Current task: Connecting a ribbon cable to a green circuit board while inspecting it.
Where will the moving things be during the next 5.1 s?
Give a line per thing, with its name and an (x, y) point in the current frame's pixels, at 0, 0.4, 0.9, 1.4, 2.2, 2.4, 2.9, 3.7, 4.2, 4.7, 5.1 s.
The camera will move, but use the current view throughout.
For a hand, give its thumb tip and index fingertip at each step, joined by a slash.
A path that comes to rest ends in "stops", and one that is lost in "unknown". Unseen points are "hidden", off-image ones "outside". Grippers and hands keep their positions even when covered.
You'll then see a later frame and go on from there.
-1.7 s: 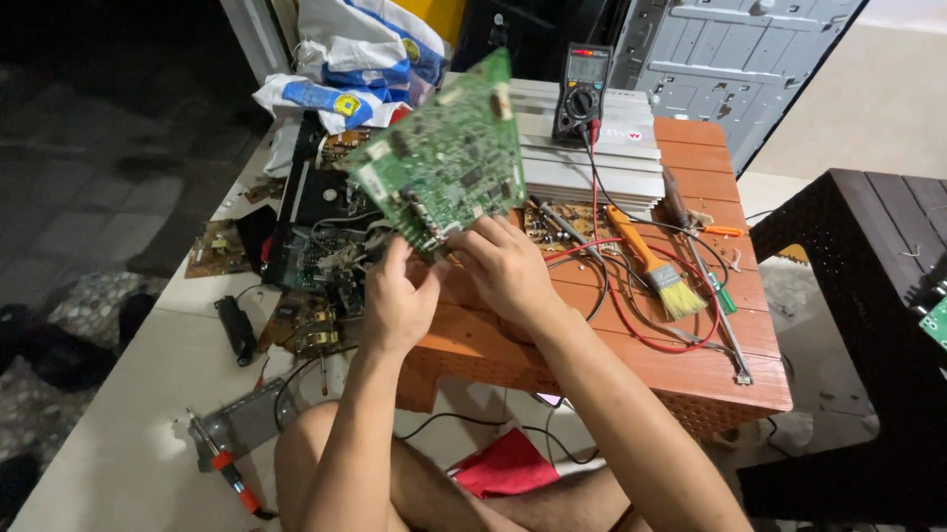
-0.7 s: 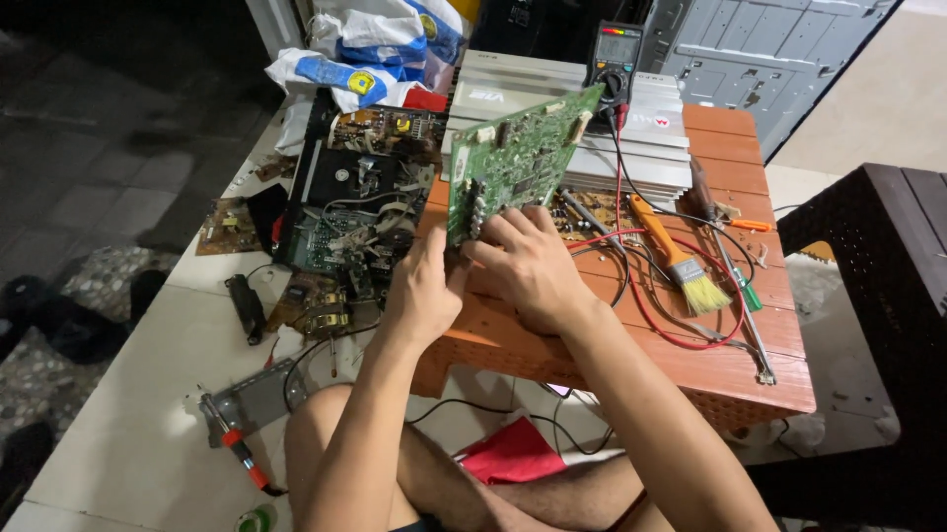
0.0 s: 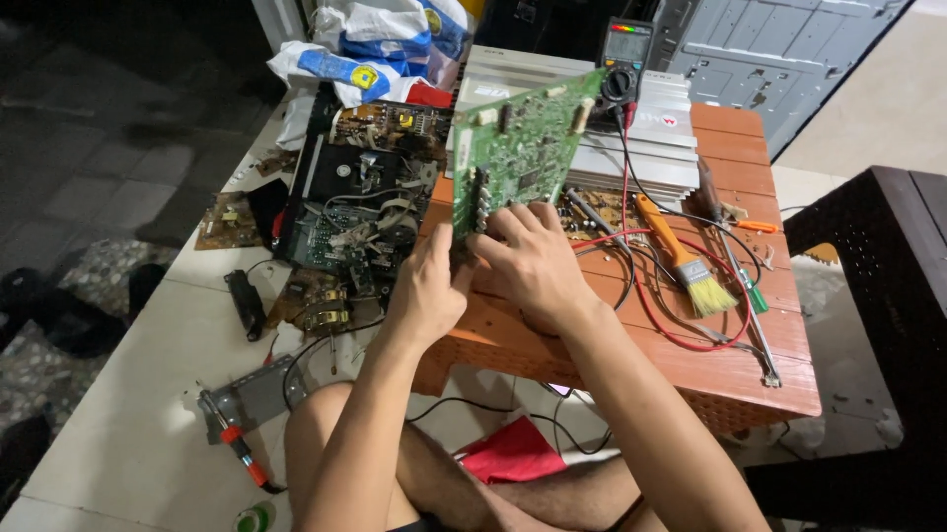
green circuit board: (518, 151) (516, 146) (511, 153) (540, 154) (560, 189) (556, 189) (568, 163) (553, 149) stops
left hand: (469, 265)/(461, 221) (470, 266)/(460, 229) (473, 263)/(459, 235) (461, 246)/(450, 216) (483, 232)/(477, 187) (490, 229)/(464, 188) (466, 184)/(456, 156) (454, 199)/(436, 171) (452, 193)/(438, 165) (456, 196)/(448, 171) (458, 199)/(448, 171)
right hand: (467, 251)/(489, 250) (474, 251)/(492, 252) (475, 253)/(494, 254) (518, 231)/(504, 229) (503, 227)/(500, 219) (506, 221)/(498, 215) (484, 183)/(485, 179) (489, 187)/(486, 173) (472, 186)/(473, 182) (476, 183)/(476, 186) (479, 181)/(480, 188)

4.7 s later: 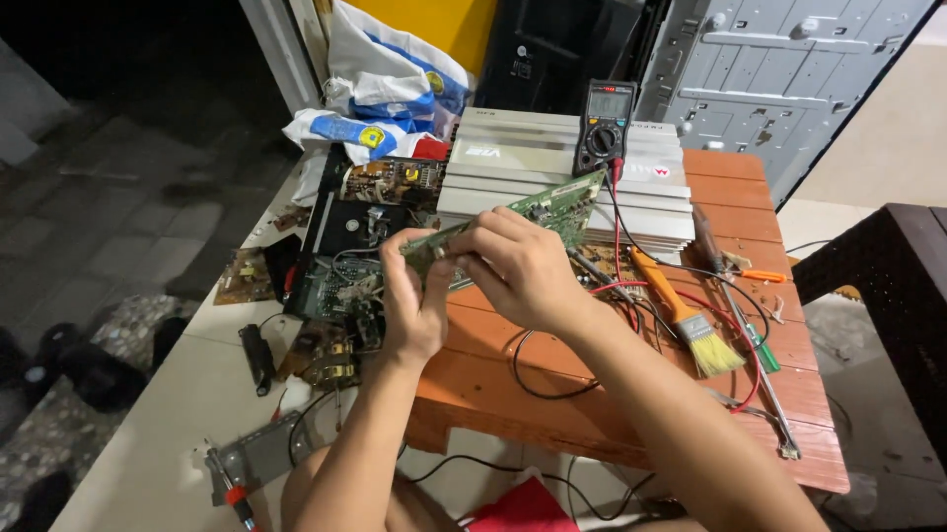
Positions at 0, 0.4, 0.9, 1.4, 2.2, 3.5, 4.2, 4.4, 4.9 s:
green circuit board: (533, 216) (531, 214) (537, 215) (546, 216) (551, 216) (553, 212) (539, 216) stops

